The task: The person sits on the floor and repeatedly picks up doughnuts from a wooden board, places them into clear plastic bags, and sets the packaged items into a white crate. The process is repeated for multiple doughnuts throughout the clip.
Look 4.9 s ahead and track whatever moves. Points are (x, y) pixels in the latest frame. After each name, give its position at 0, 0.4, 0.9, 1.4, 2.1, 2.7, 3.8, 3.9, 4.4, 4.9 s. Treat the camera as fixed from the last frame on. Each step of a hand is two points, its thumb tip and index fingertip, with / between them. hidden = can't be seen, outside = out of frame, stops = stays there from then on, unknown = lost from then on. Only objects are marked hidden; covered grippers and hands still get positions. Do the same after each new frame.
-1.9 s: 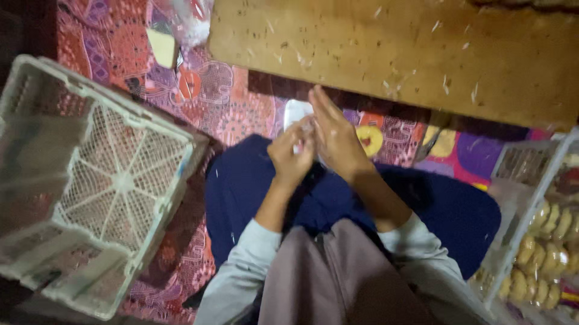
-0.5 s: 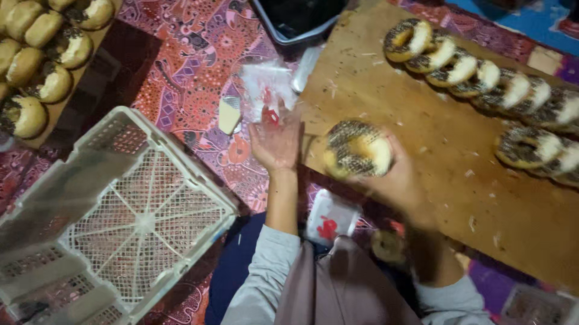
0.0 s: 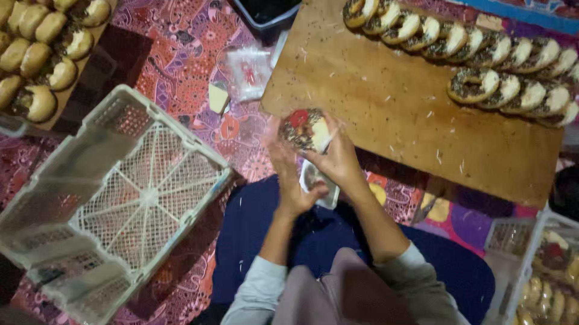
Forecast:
doughnut with chocolate sprinkles and white topping: (306, 131) (269, 233) (250, 248) (268, 237) (268, 241) (365, 217) (529, 295) (552, 316) (548, 311) (567, 318)
clear plastic bag with red logo: (300, 129) (272, 227) (253, 244) (268, 235) (269, 239) (365, 217) (532, 298) (557, 318) (551, 312) (568, 317)
doughnut wrapped in clear plastic: (376, 194) (376, 194) (376, 194) (376, 194) (376, 194) (376, 194) (523, 292) (552, 316) (545, 311) (565, 318)
left hand: (323, 182)/(285, 145) (253, 228)/(259, 223) (243, 231)/(247, 224) (236, 236)/(230, 222) (253, 250)/(255, 264) (350, 217)/(345, 221) (379, 211)/(381, 189) (347, 183)/(338, 162) (322, 175)/(322, 166) (321, 170)/(316, 168)
right hand: (303, 151)/(323, 110) (281, 225)/(286, 216) (243, 239)/(230, 221) (283, 243)/(279, 226) (287, 237)/(293, 243) (376, 206)/(375, 202) (544, 314)/(538, 307) outside (553, 320)/(550, 318) (542, 298)/(564, 299)

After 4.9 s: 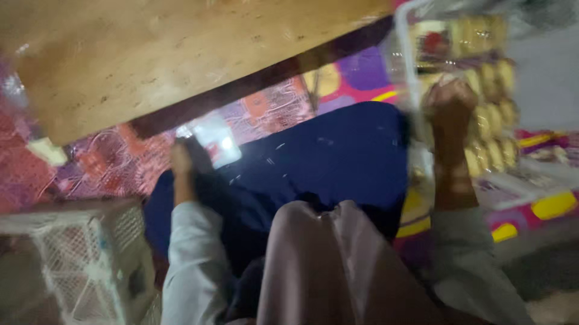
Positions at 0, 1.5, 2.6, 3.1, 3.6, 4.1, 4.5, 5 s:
doughnut with chocolate sprinkles and white topping: (440, 92) (426, 81) stops
clear plastic bag with red logo: (440, 90) (426, 81) stops
doughnut wrapped in clear plastic: (440, 92) (426, 81) stops
doughnut with chocolate sprinkles and white topping: hidden hidden hidden hidden hidden outside (21, 118) (96, 205)
clear plastic bag with red logo: hidden hidden (205, 180) (160, 184) (88, 128) outside outside (92, 208)
clear plastic bag with red logo: hidden hidden (245, 178) (238, 157) stops
left hand: (193, 139)/(190, 140) (202, 141)/(187, 129) (154, 183)/(160, 177) (143, 179)/(140, 177) (70, 121)/(52, 113) outside outside (150, 207)/(118, 205)
right hand: (417, 89)/(433, 74) (235, 142)/(219, 123) (214, 147)/(231, 152) (163, 171)/(152, 158) (112, 144)/(89, 138) outside (55, 140)/outside (125, 212)/(97, 185)

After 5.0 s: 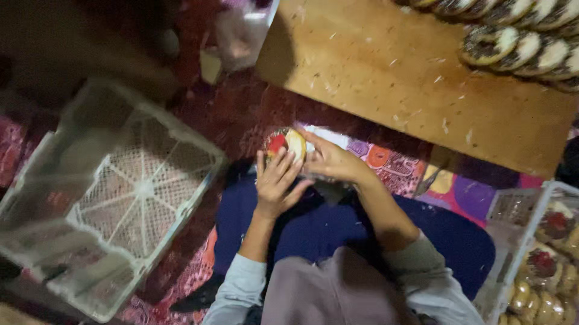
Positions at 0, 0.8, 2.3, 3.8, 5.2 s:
doughnut with chocolate sprinkles and white topping: (286, 146) (254, 217) (274, 205) (384, 163) (384, 163)
clear plastic bag with red logo: (281, 145) (253, 216) (273, 198) (384, 163) (384, 163)
clear plastic bag with red logo: (333, 188) (333, 188) (333, 188) (333, 182) (336, 143)
left hand: (306, 178)/(298, 159) (245, 201)/(248, 197) (265, 207)/(267, 200) (322, 168)/(317, 161) (335, 155)/(334, 157)
right hand: (299, 168)/(292, 132) (249, 204)/(237, 188) (295, 221)/(296, 185) (341, 157)/(352, 139) (340, 154)/(340, 134)

